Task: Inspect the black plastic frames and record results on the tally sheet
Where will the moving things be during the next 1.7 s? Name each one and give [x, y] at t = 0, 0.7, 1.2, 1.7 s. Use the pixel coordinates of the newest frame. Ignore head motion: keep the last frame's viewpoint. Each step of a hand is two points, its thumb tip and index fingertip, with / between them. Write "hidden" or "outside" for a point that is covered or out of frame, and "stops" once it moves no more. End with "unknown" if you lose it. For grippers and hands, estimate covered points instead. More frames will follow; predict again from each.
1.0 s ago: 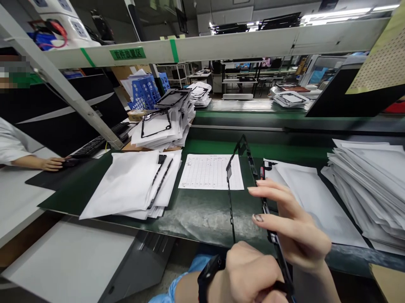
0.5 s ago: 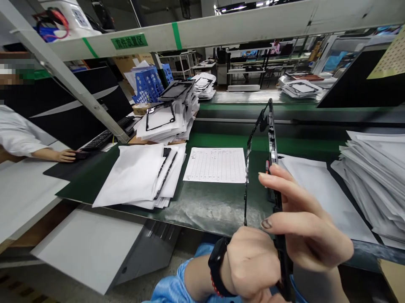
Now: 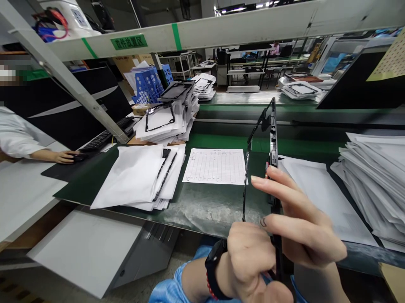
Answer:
black plastic frame: [263, 198] [279, 219] [291, 238] [285, 234]
right hand: [285, 221]/[261, 233] [317, 153]/[281, 148] [314, 190]/[286, 197] [329, 228]/[293, 222]

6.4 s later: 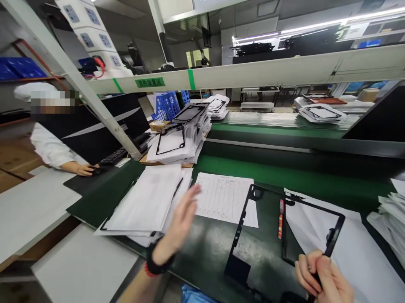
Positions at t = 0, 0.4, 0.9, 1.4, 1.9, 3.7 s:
black plastic frame: [283, 246] [318, 241] [271, 259] [294, 282] [292, 295] [305, 252]
left hand: [192, 196]/[195, 186] [246, 252]/[242, 222] [245, 248]/[261, 239] [226, 281]/[268, 258] outside/[295, 286] [237, 233]/[263, 231]
right hand: [315, 252]/[307, 276] [342, 258]/[319, 268] [296, 269]/[309, 248] [307, 267]/[318, 272] [332, 292]/[331, 289] [333, 260]/[311, 252]

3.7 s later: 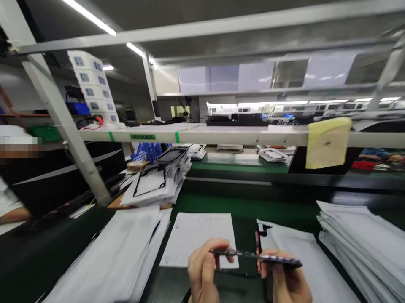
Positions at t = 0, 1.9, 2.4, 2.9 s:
black plastic frame: [256, 257] [270, 285] [247, 284] [250, 283]
left hand: [208, 247]/[229, 247] [189, 269]/[211, 231] [207, 291]/[242, 278] [203, 283]/[234, 273]
right hand: [275, 260]/[267, 262] [277, 267]/[286, 279] [274, 274]/[277, 285] [261, 271]/[278, 281]

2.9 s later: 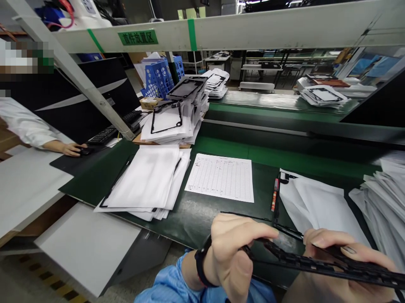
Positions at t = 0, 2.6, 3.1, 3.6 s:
black plastic frame: [307, 252] [300, 243] [289, 256] [290, 258]
left hand: [251, 252]/[283, 235] [247, 221]/[272, 203] unknown
right hand: [321, 241]/[334, 249] [331, 260]/[307, 248] [313, 275]/[299, 265] [315, 274]/[286, 260]

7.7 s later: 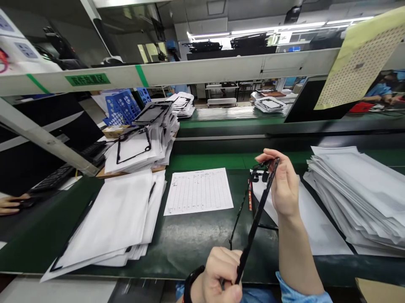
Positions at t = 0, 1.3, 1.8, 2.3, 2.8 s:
black plastic frame: [253, 219] [259, 232] [254, 226] [221, 223] [223, 209]
left hand: [241, 290]/[223, 289] [195, 252]/[207, 264] [184, 243]/[194, 254] [179, 208]/[186, 225] [201, 203]/[203, 199]
right hand: [281, 164]/[264, 150] [264, 202]/[257, 194] [263, 218]/[255, 207] [264, 233]/[247, 226] [251, 186]/[245, 183]

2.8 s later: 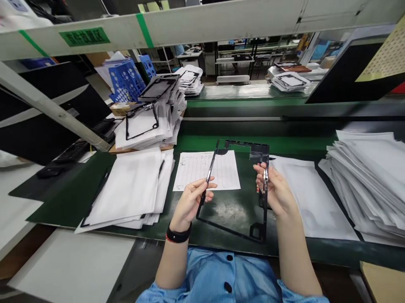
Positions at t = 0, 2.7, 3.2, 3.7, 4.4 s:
black plastic frame: hidden [260, 179] [270, 174] [252, 195] [244, 209]
white foam sheet: [308, 196] hidden [127, 181] stops
right hand: [267, 168]/[259, 166] [278, 177]/[281, 172] [298, 172]/[297, 178] [292, 180]/[288, 184] [278, 203]/[272, 199]

